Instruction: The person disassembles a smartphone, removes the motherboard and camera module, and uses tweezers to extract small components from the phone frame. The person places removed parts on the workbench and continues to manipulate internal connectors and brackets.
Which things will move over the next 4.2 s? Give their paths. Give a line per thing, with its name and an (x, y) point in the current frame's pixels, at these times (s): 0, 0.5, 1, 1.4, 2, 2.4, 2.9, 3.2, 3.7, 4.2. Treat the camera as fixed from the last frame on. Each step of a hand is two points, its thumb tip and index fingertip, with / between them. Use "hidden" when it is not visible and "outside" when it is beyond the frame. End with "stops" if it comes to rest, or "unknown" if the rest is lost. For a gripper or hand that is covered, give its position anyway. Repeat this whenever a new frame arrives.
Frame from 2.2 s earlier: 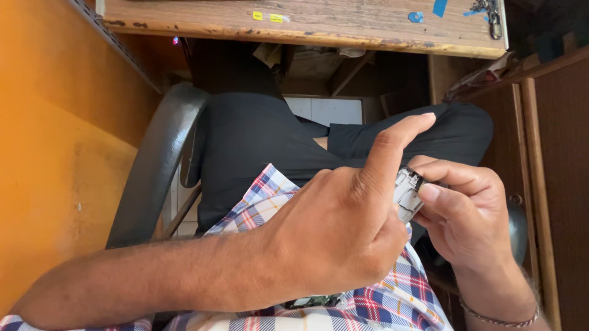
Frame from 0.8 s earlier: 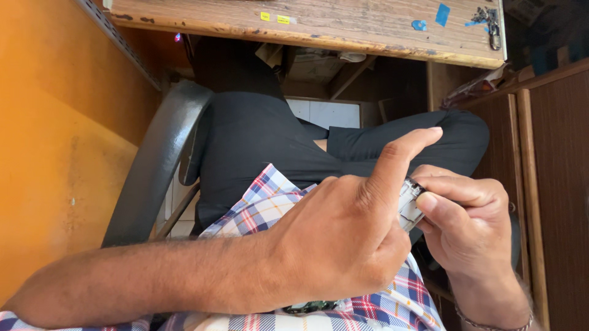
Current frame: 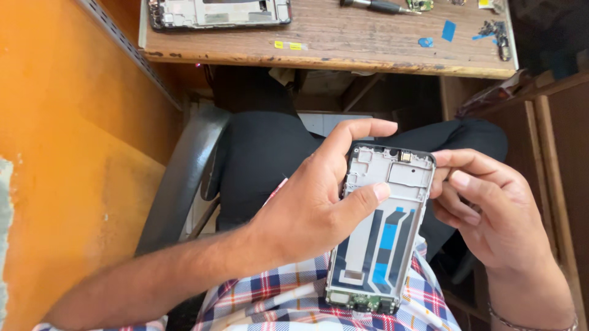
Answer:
phone midframe with blue and black adhesive strips: (379, 228) (372, 243) (372, 244) (372, 243) (370, 231) (374, 244) (374, 233) (370, 221) (367, 218) (373, 144)
green motherboard with copper shield: (420, 4) (420, 4) (420, 4) (420, 4) (420, 4) (420, 4) (420, 4) (420, 4) (436, 3) outside
left hand: (385, 191)/(389, 130) (376, 184)/(381, 149) (372, 180)/(379, 152) (373, 181)/(378, 150) (378, 199)/(389, 149) (384, 216)/(399, 155) (381, 201)/(391, 137) (376, 189)/(378, 130) (364, 190)/(364, 139) (375, 144)/(378, 116)
right hand: (460, 176)/(435, 159) (429, 188)/(402, 175) (422, 184)/(394, 178) (423, 184)/(396, 177) (422, 198)/(408, 189) (417, 189)/(398, 181) (430, 167)/(395, 163) (412, 50)/(397, 26) (439, 3)/outside (437, 8)/outside

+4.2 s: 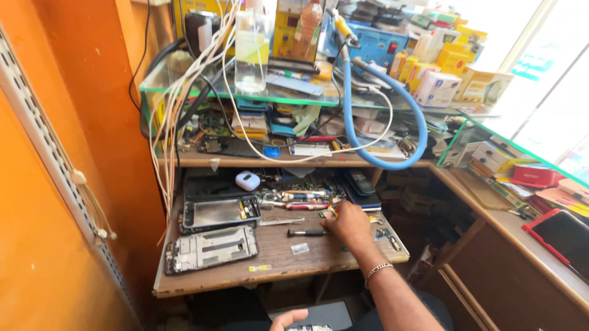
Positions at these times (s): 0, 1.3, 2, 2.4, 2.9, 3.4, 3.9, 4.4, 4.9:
phone midframe with blue and black adhesive strips: (309, 328) outside outside outside outside outside outside outside outside
green motherboard with copper shield: (329, 215) (328, 213) (340, 262) (326, 313) (312, 322) (313, 326) (333, 319) outside outside
left hand: (310, 328)/(308, 301) outside/(287, 323) outside/(279, 317) outside/(280, 321) outside/(281, 320) outside/(278, 317) outside/(276, 320) outside/(272, 305) outside/(283, 318)
right hand: (322, 224)/(337, 215) (333, 207)/(330, 207) (344, 257)/(339, 243) (338, 306)/(330, 292) (329, 325)/(323, 313) (325, 325)/(322, 297) (354, 323)/(346, 296) outside/(344, 310) outside/(317, 323)

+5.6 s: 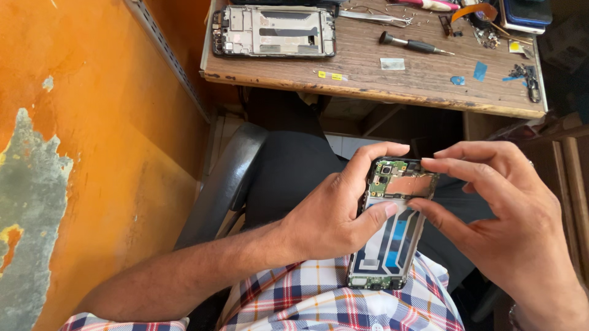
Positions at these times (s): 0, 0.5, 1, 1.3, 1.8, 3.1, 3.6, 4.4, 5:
phone midframe with blue and black adhesive strips: (390, 225) (391, 226) (395, 229) (399, 232) (392, 233) (390, 233) (388, 232) (390, 238) (388, 239)
green motherboard with copper shield: (403, 180) (405, 180) (406, 185) (411, 190) (401, 191) (398, 191) (398, 188) (402, 197) (400, 197)
left hand: (390, 209)/(396, 149) (376, 189)/(400, 147) (383, 180)/(403, 160) (394, 184)/(414, 166) (401, 188)/(398, 178) (404, 178)/(391, 181) (398, 190)/(399, 181) (405, 208)/(417, 166) (403, 207)/(415, 168)
right hand: (417, 208)/(431, 161) (422, 213)/(430, 162) (435, 208)/(434, 154) (431, 200)/(424, 187) (424, 198)/(416, 189) (416, 201)/(414, 191) (420, 193)/(415, 186) (420, 189)/(410, 181) (416, 191)/(407, 181)

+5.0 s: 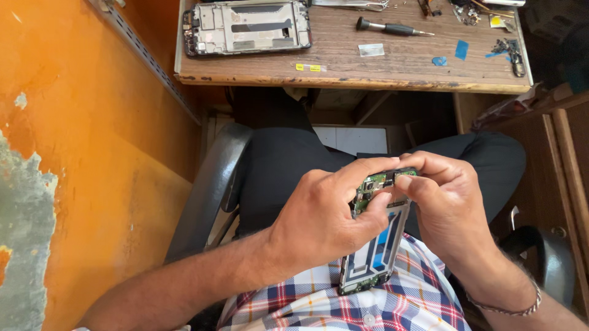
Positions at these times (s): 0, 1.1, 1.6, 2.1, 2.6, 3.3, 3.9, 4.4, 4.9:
phone midframe with blue and black adhesive strips: (376, 233) (381, 225) (380, 226) (379, 227) (386, 213) (368, 119) (348, 78) (349, 80) (355, 84)
green motherboard with copper shield: (385, 189) (386, 176) (387, 176) (385, 176) (398, 162) (354, 65) (334, 51) (340, 54) (341, 47)
black precision screwdriver: (392, 28) (392, 28) (392, 28) (392, 28) (392, 28) (392, 28) (391, 39) (414, 30) (414, 30)
left hand: (385, 200)/(395, 159) (351, 172)/(387, 146) (357, 171)/(389, 144) (363, 178)/(384, 139) (384, 213)/(387, 161) (367, 117)/(359, 81) (344, 74)/(335, 57) (347, 83)/(339, 69) (355, 85)/(337, 69)
right hand: (403, 181)/(393, 171) (445, 168)/(402, 178) (416, 179)/(405, 187) (413, 180)/(404, 188) (432, 162)/(413, 158) (452, 170)/(435, 160) (401, 43)/(398, 31) (377, 46)/(374, 8) (344, 53)/(333, 25)

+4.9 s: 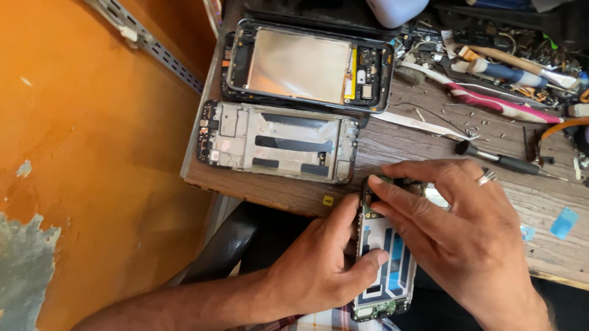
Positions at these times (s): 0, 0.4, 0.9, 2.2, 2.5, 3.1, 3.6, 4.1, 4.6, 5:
phone midframe with blue and black adhesive strips: (387, 248) (384, 247) (374, 249) (478, 182) (394, 226) (398, 236) (401, 246) (400, 245) (401, 248) (411, 257)
green motherboard with copper shield: (383, 195) (384, 197) (367, 194) (481, 95) (384, 146) (400, 178) (411, 191) (408, 191) (410, 196) (409, 202)
thin silver razor blade: (435, 195) (435, 195) (435, 195) (435, 195) (435, 195) (453, 191) (493, 182) (475, 182) (475, 183) (471, 185)
left hand: (385, 258)/(373, 204) (377, 259)/(371, 210) (365, 250)/(369, 192) (491, 157)/(506, 114) (399, 202)/(407, 154) (406, 228)/(400, 178) (406, 242)/(405, 193) (405, 241)/(405, 189) (405, 244)/(405, 192) (416, 237)/(416, 160)
right hand: (384, 214)/(378, 180) (384, 214)/(389, 182) (540, 212)/(583, 194) outside (535, 224)/(557, 189) (454, 204)/(462, 177) (491, 188)/(508, 168) (488, 190)/(500, 173) (487, 191)/(496, 175) (475, 197)/(469, 183)

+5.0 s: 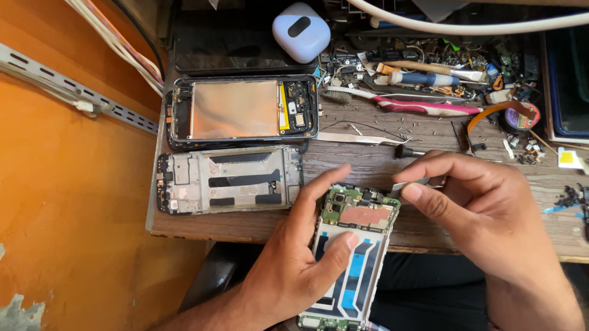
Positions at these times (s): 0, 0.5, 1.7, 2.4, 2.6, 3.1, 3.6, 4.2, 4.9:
phone midframe with blue and black adhesive strips: (350, 260) (352, 261) (360, 252) (360, 253) (365, 252) (377, 258) (375, 259) (376, 260) (361, 256)
green motherboard with copper shield: (361, 209) (363, 209) (397, 177) stops
thin silver razor blade: (408, 185) (397, 192) (419, 187) (400, 205) (403, 198) (405, 195) (402, 193) (405, 191) (407, 199)
left hand: (353, 241)/(342, 172) (353, 238)/(351, 187) (361, 232)/(345, 167) (356, 221)/(358, 159) (352, 215)/(362, 157) (352, 215)/(361, 164) (349, 213)/(358, 163) (350, 211)/(361, 162) (348, 229)/(363, 156)
right hand: (413, 195)/(407, 183) (415, 216)/(403, 192) (429, 205)/(453, 180) (398, 216)/(407, 204) (404, 212)/(413, 198) (405, 193)/(419, 184) (404, 192)/(415, 181) (412, 189)/(423, 180) (406, 205)/(419, 187)

